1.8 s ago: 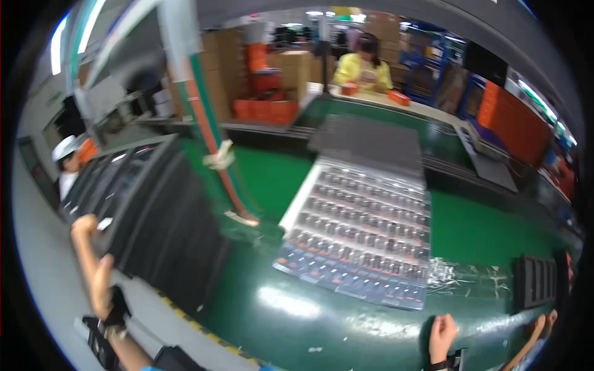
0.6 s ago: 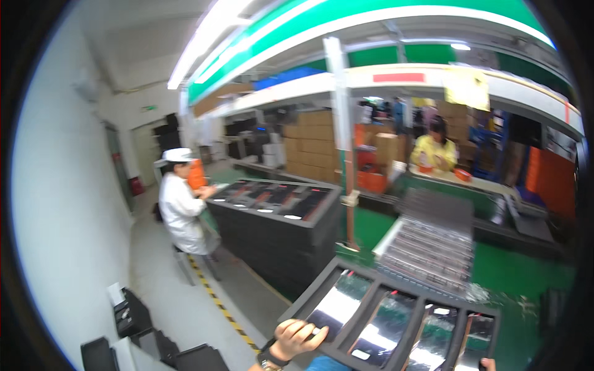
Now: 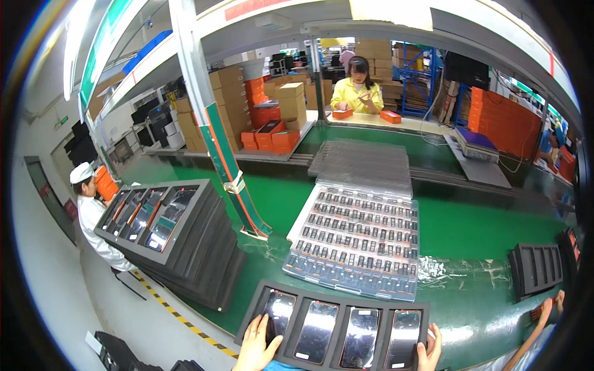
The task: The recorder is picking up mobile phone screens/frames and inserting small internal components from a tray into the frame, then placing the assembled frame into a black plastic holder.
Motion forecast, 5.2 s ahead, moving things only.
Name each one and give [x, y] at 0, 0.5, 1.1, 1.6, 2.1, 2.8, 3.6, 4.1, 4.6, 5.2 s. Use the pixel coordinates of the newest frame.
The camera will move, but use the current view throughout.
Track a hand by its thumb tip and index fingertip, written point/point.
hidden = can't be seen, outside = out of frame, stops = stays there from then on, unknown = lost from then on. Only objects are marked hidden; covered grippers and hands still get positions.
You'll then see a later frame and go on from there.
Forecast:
orange-edged phone: [277, 317] [276, 303] hidden hidden hidden hidden hidden [357, 335] stops
orange-edged phone: [316, 331] [314, 323] hidden hidden hidden hidden hidden [361, 335] stops
orange-edged phone: [360, 339] [355, 335] [355, 315] hidden hidden hidden [363, 323] [366, 333] stops
left hand: [281, 339]/[268, 316] [275, 315]/[263, 296] [310, 336]/[302, 313] [310, 326]/[312, 320] [329, 331]/[333, 327] [349, 332]/[354, 326] [355, 336]/[361, 328] [363, 329]/[366, 328] stops
right hand: [419, 345]/[433, 327] [407, 348]/[416, 332] [403, 343]/[405, 333] [402, 340]/[403, 333] [402, 340]/[402, 335] [399, 339]/[405, 330] [346, 359]/[352, 348] outside/[314, 367] outside outside/[317, 369]

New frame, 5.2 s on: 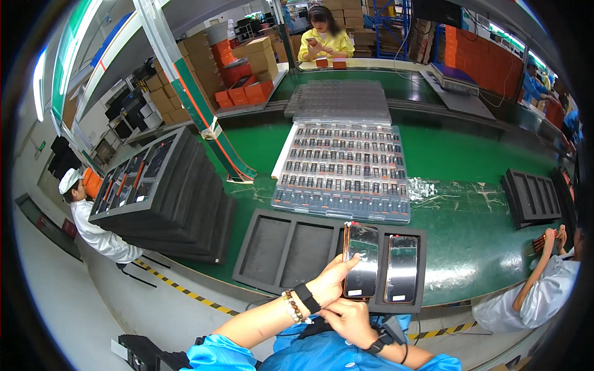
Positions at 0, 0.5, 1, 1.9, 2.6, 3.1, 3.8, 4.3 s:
orange-edged phone: [357, 262] [349, 267] [356, 268] [351, 269] hidden hidden [350, 285] [333, 284]
orange-edged phone: [360, 262] [352, 267] [360, 269] [355, 269] hidden hidden [354, 281] [334, 278]
orange-edged phone: [363, 262] [356, 268] [365, 269] [359, 270] hidden hidden [356, 276] [335, 274]
orange-edged phone: [401, 269] [401, 269] [399, 267] [376, 269] [396, 253] [369, 244] [358, 263] [336, 266]
left hand: [359, 255]/[363, 255] [351, 268]/[353, 263] [360, 273]/[360, 261] [355, 272]/[353, 261] [347, 273]/[348, 261] [342, 266]/[345, 261] [327, 283]/[343, 269] [331, 290]/[317, 244]
right hand: [318, 311]/[321, 307] [378, 295]/[385, 283] [404, 268]/[415, 250] [395, 264]/[400, 248] [397, 264]/[403, 247] [366, 269]/[380, 251] [391, 257]/[381, 242] [374, 259]/[369, 249]

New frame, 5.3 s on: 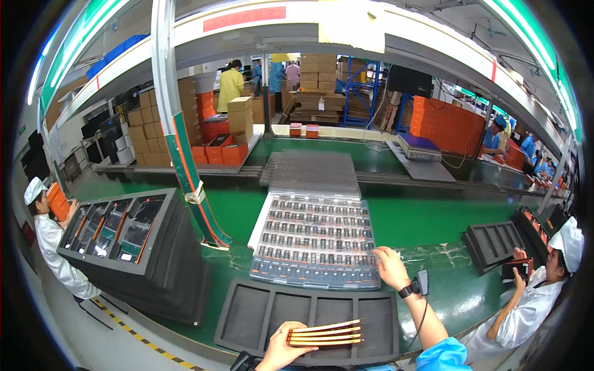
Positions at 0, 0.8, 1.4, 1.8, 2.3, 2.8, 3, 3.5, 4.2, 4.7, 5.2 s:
small black SIM card tray: hidden hidden [283, 268] [361, 317] [353, 322] hidden hidden hidden hidden hidden hidden
right hand: [377, 263]/[374, 253] [267, 273]/[259, 266] [289, 273]/[286, 266] [367, 317]/[368, 312] [358, 324]/[358, 321] [355, 324]/[353, 318] [353, 329]/[355, 321] [352, 330]/[353, 323] [354, 332]/[354, 326] [355, 331]/[354, 321] [378, 262]/[384, 253]

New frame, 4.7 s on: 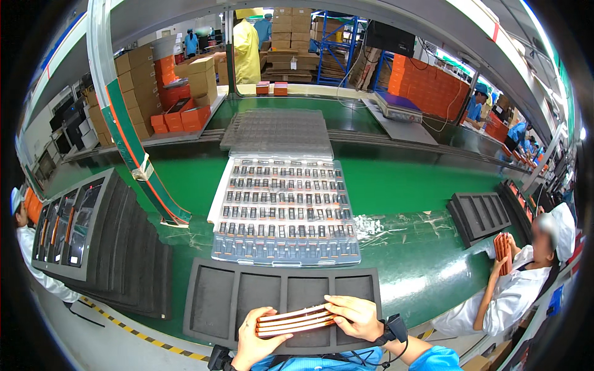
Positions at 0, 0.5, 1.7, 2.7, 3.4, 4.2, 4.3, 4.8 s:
small black SIM card tray: hidden hidden hidden hidden hidden [340, 223] [338, 223] [334, 305]
right hand: [332, 316]/[329, 305] [354, 232]/[360, 221] [333, 311]/[336, 307] [332, 332]/[333, 317] [341, 227]/[352, 219] [340, 224]/[349, 220] [339, 224]/[345, 219] [339, 306]/[340, 300]

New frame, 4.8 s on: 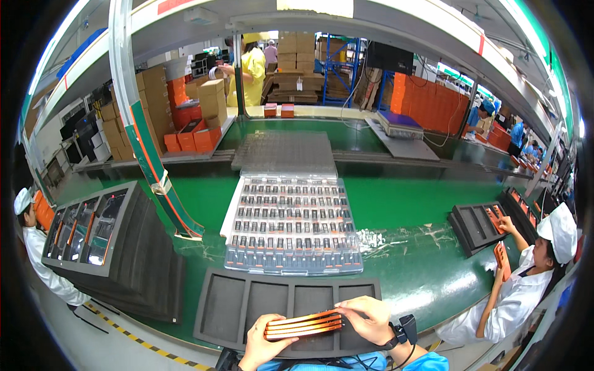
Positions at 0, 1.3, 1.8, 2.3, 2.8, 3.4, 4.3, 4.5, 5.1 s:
small black SIM card tray: hidden hidden hidden [337, 240] [344, 238] [361, 233] [335, 316] hidden hidden
right hand: [341, 310]/[341, 305] [332, 335]/[335, 325] [343, 257]/[355, 242] [337, 240]/[348, 231] [343, 241]/[350, 235] [362, 232]/[366, 235] [333, 320]/[338, 308] [331, 329]/[341, 316] [335, 331]/[336, 326]

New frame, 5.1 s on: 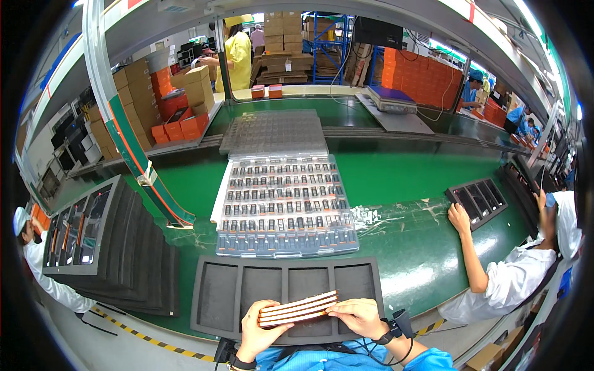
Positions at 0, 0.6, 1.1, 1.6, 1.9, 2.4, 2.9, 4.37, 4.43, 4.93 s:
black foam tray with four slots: [285, 299] [285, 299] [285, 299] [285, 299] [285, 299] [285, 299] [285, 299] [383, 299] [402, 285] [435, 253]
orange-edged phone: [297, 318] [297, 316] [304, 298] [281, 293] [271, 300] [270, 301] [266, 303] [376, 299] [395, 287] [434, 244]
orange-edged phone: [297, 313] [297, 311] [304, 294] [289, 296] [265, 300] [262, 300] [217, 297] [329, 286] [355, 264] [425, 216]
orange-edged phone: [297, 309] [297, 307] [303, 289] [297, 300] [299, 302] [308, 301] [308, 301] [410, 311] [423, 303] [442, 274]
orange-edged phone: [297, 302] [297, 300] [302, 284] [305, 302] [307, 303] [315, 301] [359, 296] [446, 316] [455, 316] [449, 296]
left hand: [292, 325]/[273, 305] [291, 322]/[273, 302] [297, 317]/[284, 295] [276, 299]/[280, 296] [260, 305]/[261, 303] [254, 301]/[252, 301] [209, 296]/[204, 291] [273, 309]/[289, 291] [303, 294]/[324, 275] [183, 279]/[170, 269]
right hand: [333, 315]/[333, 309] [326, 322]/[326, 311] [334, 313]/[335, 304] [305, 306]/[303, 295] [309, 307]/[309, 294] [314, 305]/[324, 288] [361, 302]/[372, 275] [447, 326]/[445, 317] [453, 327]/[450, 320] [445, 317]/[449, 315]

